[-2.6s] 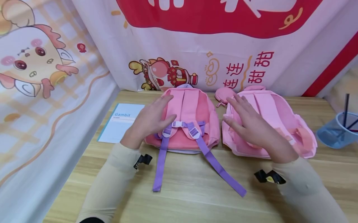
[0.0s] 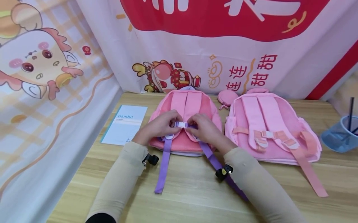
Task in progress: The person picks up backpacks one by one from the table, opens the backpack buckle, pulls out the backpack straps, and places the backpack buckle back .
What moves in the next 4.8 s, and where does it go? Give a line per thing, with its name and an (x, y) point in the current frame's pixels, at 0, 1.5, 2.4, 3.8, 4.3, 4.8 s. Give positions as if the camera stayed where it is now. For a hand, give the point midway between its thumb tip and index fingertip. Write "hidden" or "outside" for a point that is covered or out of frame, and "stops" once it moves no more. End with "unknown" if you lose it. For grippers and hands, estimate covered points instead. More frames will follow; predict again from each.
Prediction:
left hand: (179, 126) (177, 126) (179, 125) (172, 120) (172, 116) (171, 114)
right hand: (184, 127) (184, 126) (186, 126) (188, 126) (180, 118) (178, 118)

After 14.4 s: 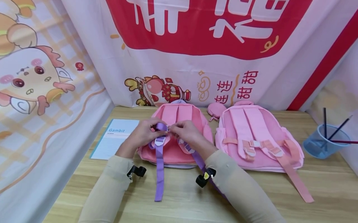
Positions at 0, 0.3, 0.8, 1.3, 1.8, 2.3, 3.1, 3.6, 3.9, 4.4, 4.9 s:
left hand: (164, 130) (165, 130) (165, 129) (165, 129) (165, 129) (162, 128) (165, 132) (166, 132) (166, 132) (168, 137) (167, 138)
right hand: (166, 128) (167, 128) (167, 129) (167, 128) (166, 128) (167, 129) (169, 127) (170, 125) (171, 125) (174, 119) (177, 116)

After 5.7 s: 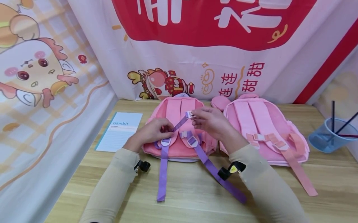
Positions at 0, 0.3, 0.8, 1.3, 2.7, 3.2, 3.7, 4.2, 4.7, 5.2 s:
left hand: (172, 133) (172, 134) (173, 135) (173, 135) (172, 131) (180, 128) (186, 127) (193, 128) (209, 129) (227, 131)
right hand: (189, 112) (197, 116) (207, 124) (208, 130) (213, 125) (227, 122) (235, 124) (244, 123) (257, 125) (263, 128)

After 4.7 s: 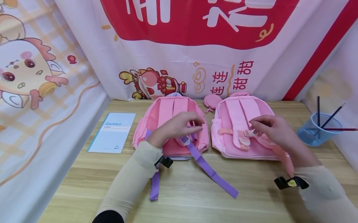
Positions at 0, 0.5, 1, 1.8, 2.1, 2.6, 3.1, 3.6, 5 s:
left hand: (201, 127) (218, 128) (232, 130) (238, 131) (242, 132) (243, 133) (241, 129) (242, 119) (246, 115)
right hand: (247, 122) (253, 125) (250, 134) (248, 136) (248, 135) (249, 135) (254, 135) (249, 120) (249, 113)

